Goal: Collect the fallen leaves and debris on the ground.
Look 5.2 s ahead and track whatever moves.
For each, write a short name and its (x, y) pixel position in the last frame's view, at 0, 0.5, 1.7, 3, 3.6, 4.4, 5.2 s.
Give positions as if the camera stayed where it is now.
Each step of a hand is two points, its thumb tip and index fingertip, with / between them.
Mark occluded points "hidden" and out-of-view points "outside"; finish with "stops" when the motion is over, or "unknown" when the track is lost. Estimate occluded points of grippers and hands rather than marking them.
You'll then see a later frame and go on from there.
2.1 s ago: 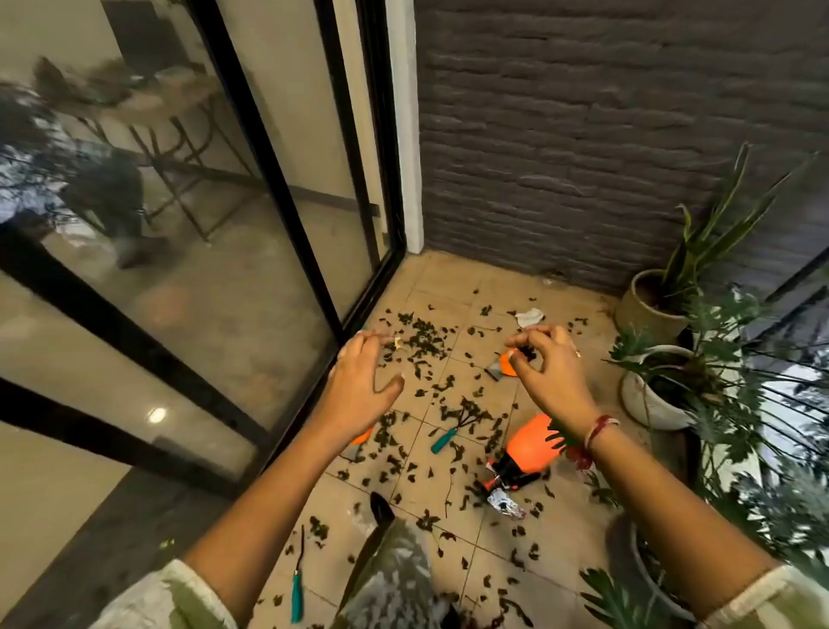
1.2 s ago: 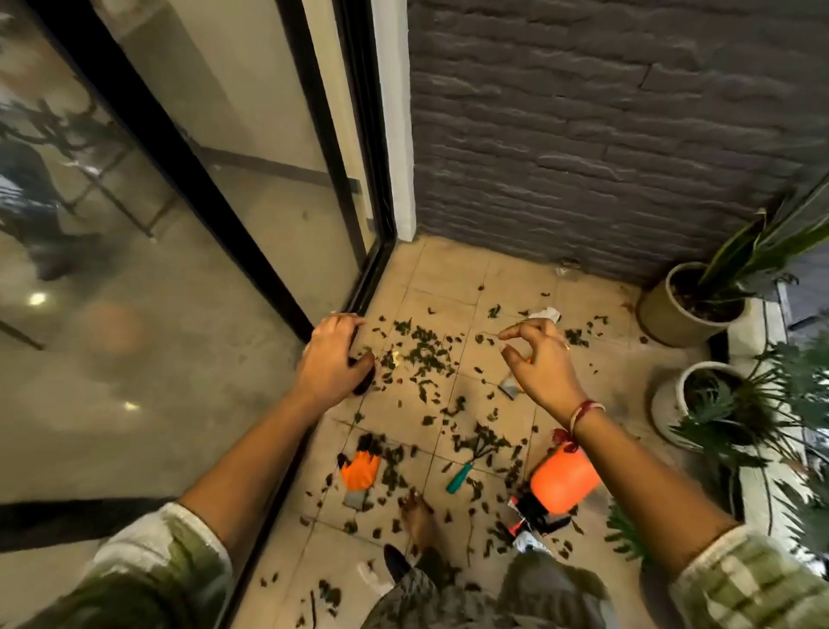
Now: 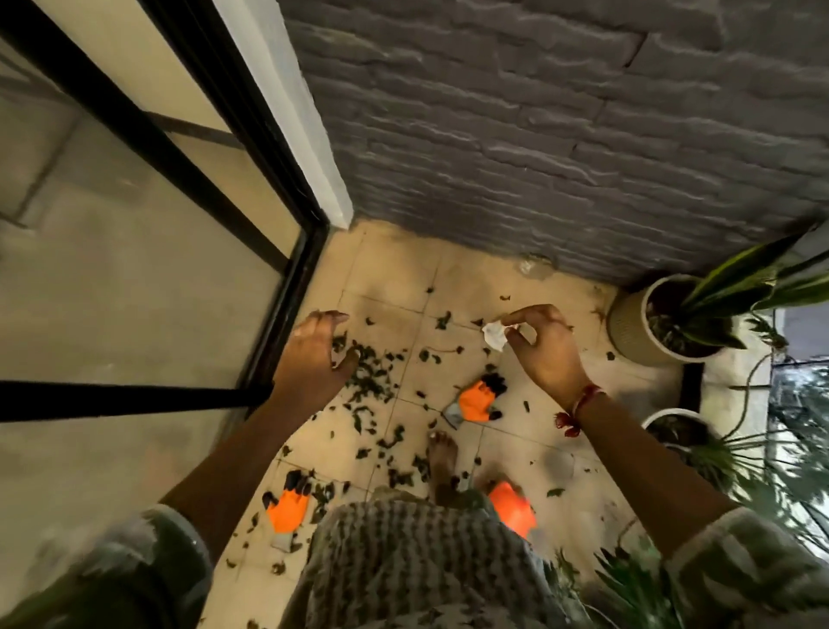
handful of dark green leaves: hidden hidden (334, 337) hidden (368, 334) (394, 327) (387, 328)
left hand: (355, 349)/(345, 316) (362, 338)/(352, 306) (326, 345)/(314, 330) (317, 344)/(314, 335) (371, 338)/(363, 318) (399, 330)/(394, 307) (394, 345)/(383, 312)
right hand: (511, 335)/(503, 326) (487, 337)/(479, 331) (369, 338)/(362, 330) (348, 340)/(347, 338) (392, 309)/(394, 297) (432, 315)/(444, 307) (392, 318)/(396, 307)

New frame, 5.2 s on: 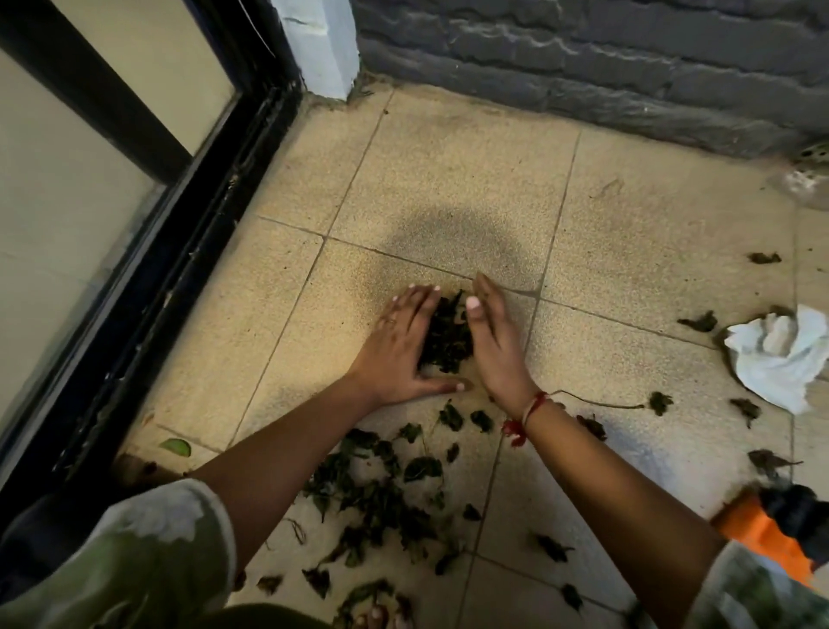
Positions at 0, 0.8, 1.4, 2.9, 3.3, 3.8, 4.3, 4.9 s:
handful of dark green leaves: (447, 333) (469, 337) (423, 333) (358, 342) (395, 353) (404, 353) (392, 339) (393, 345)
left hand: (468, 383)/(435, 288) (485, 348)/(476, 314) (402, 268)/(414, 288) (355, 316)/(347, 320) (405, 311)/(420, 318) (410, 315)/(413, 319) (391, 303)/(382, 314) (400, 310)/(386, 318)
right hand: (469, 298)/(474, 272) (481, 340)/(469, 328) (508, 338)/(500, 321) (444, 350)/(428, 352) (389, 328)/(382, 311) (404, 342)/(389, 330) (425, 407)/(432, 364) (473, 326)/(474, 300)

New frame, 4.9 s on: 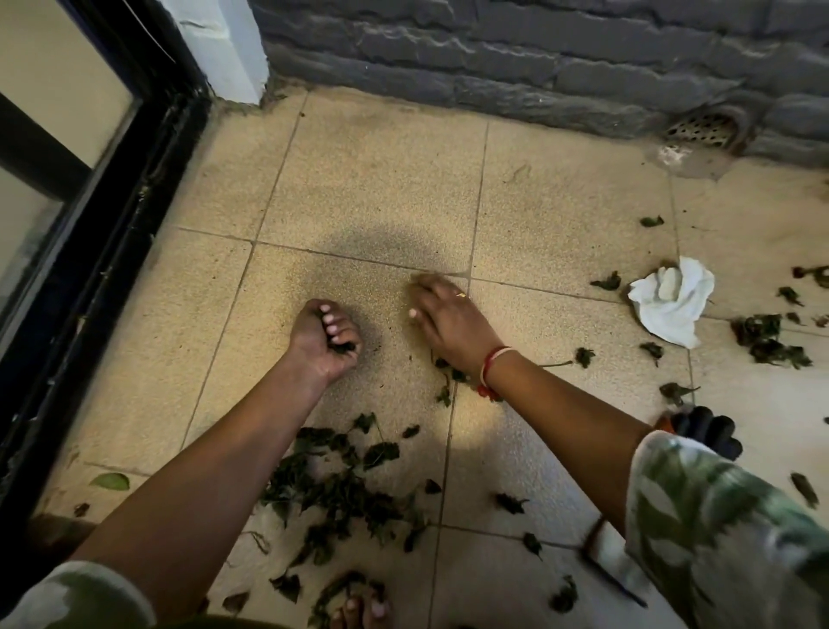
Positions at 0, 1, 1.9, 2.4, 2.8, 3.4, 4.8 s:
crumpled white tissue: (672, 300) (564, 301) (514, 353) (463, 349) (412, 345) hidden (298, 353)
handful of dark green leaves: (335, 338) (386, 333) (377, 349) (409, 367) (417, 374) hidden (307, 365)
left hand: (338, 304)/(324, 312) (392, 302)/(383, 307) (379, 315)/(369, 322) (413, 298)/(436, 307) (418, 309)/(451, 320) (370, 281)/(431, 292) (293, 304)/(300, 309)
right hand: (412, 311)/(411, 287) (524, 341)/(520, 313) (435, 364)/(440, 353) (386, 309)/(389, 302) (416, 262)/(403, 286) (381, 325)/(381, 296) (313, 294)/(304, 291)

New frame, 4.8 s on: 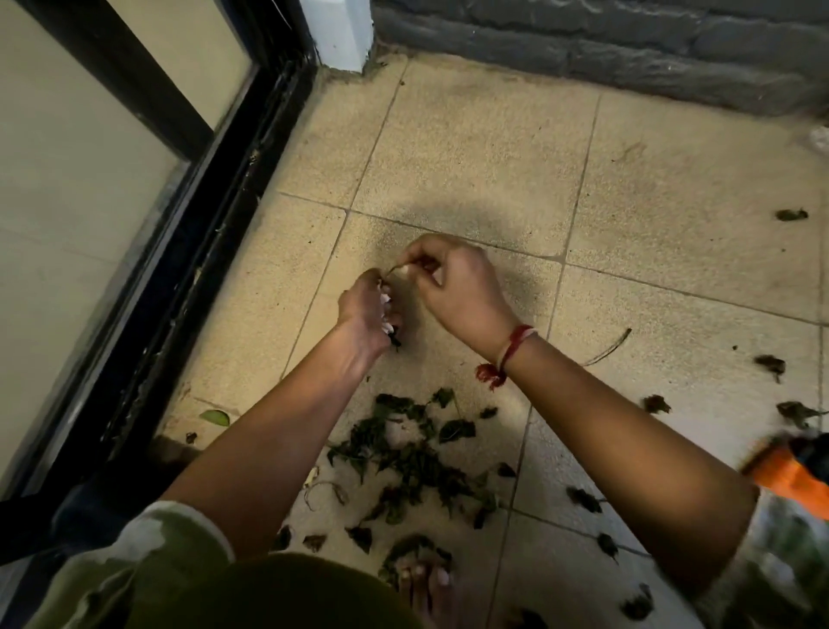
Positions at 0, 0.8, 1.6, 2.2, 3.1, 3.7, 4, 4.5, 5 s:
crumpled white tissue: (387, 322) (517, 338) (675, 277) (807, 343) (799, 341) (751, 330) (768, 367) (734, 371) (682, 358)
handful of dark green leaves: (390, 335) (531, 310) (686, 237) (813, 303) (802, 302) (753, 290) (768, 327) (734, 329) (679, 321)
left hand: (382, 274)/(389, 280) (546, 284)/(549, 302) (697, 206)/(691, 232) (822, 281)/(827, 301) (809, 279)/(820, 302) (757, 267)/(771, 291) (767, 305)/(787, 329) (731, 308)/(751, 334) (682, 300)/(689, 321)
right hand: (410, 265)/(401, 262) (529, 314)/(544, 300) (763, 250)/(772, 222) outside outside outside outside outside (769, 385)/(760, 327)

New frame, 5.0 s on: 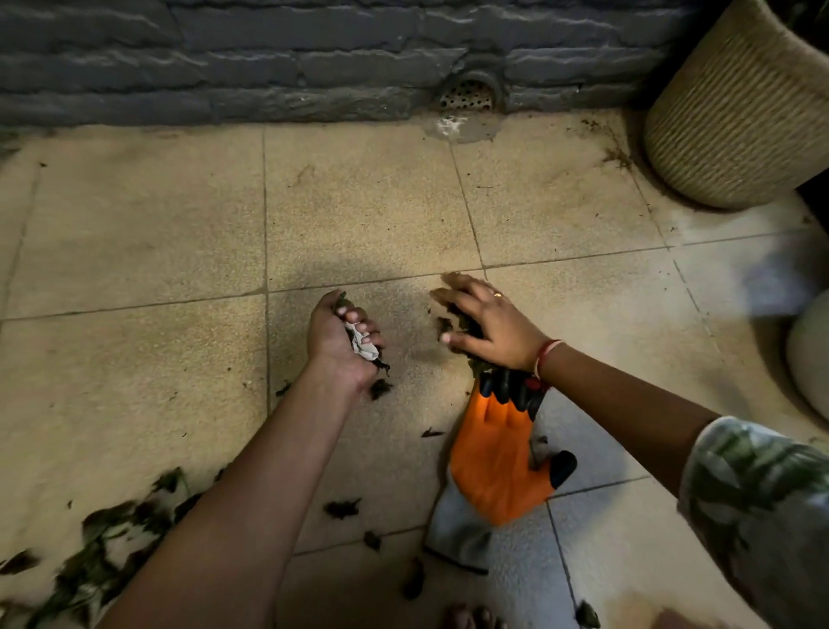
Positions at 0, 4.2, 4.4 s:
crumpled white tissue: (361, 342) (271, 358) (248, 367)
handful of dark green leaves: (345, 313) (239, 347) (216, 356)
left hand: (348, 292)/(342, 311) (223, 312)/(217, 334) (198, 321)/(189, 348)
right hand: (440, 335)/(436, 287) (440, 349)/(469, 304) (421, 363)/(429, 308)

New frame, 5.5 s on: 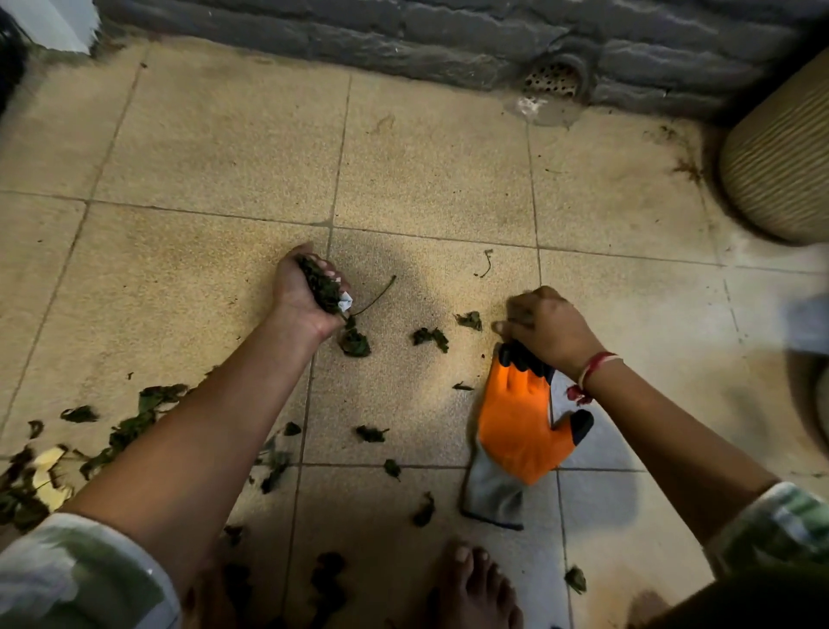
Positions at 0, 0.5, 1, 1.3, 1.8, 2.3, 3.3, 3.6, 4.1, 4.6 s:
crumpled white tissue: (345, 302) (334, 304) (301, 307) (299, 310) (239, 325) (209, 332) (103, 396) (111, 404) (57, 420) (161, 400)
handful of dark green leaves: (321, 284) (309, 289) (273, 295) (272, 299) (207, 319) (176, 326) (58, 398) (67, 405) (8, 426) (121, 395)
large clump of green leaves: (145, 421) (145, 421) (145, 421) (145, 421) (145, 421) (145, 421) (170, 450) (176, 446) (151, 452) (188, 295)
left hand: (591, 379)/(533, 326) (304, 255)/(304, 279) (262, 255)/(261, 275) (266, 261)/(259, 280) (193, 279)/(186, 299) (161, 283)/(155, 302) (43, 351)/(24, 380) (47, 363)/(31, 389) outside (105, 354)/(101, 372)
right hand: (502, 324)/(515, 315) (504, 290)/(498, 292) (442, 320)/(431, 308) (424, 320)/(455, 277) (329, 340)/(335, 276) (322, 397)/(309, 343) (186, 461)/(176, 412) (242, 508)/(185, 423) (179, 463)/(157, 433) (166, 278)/(169, 303)

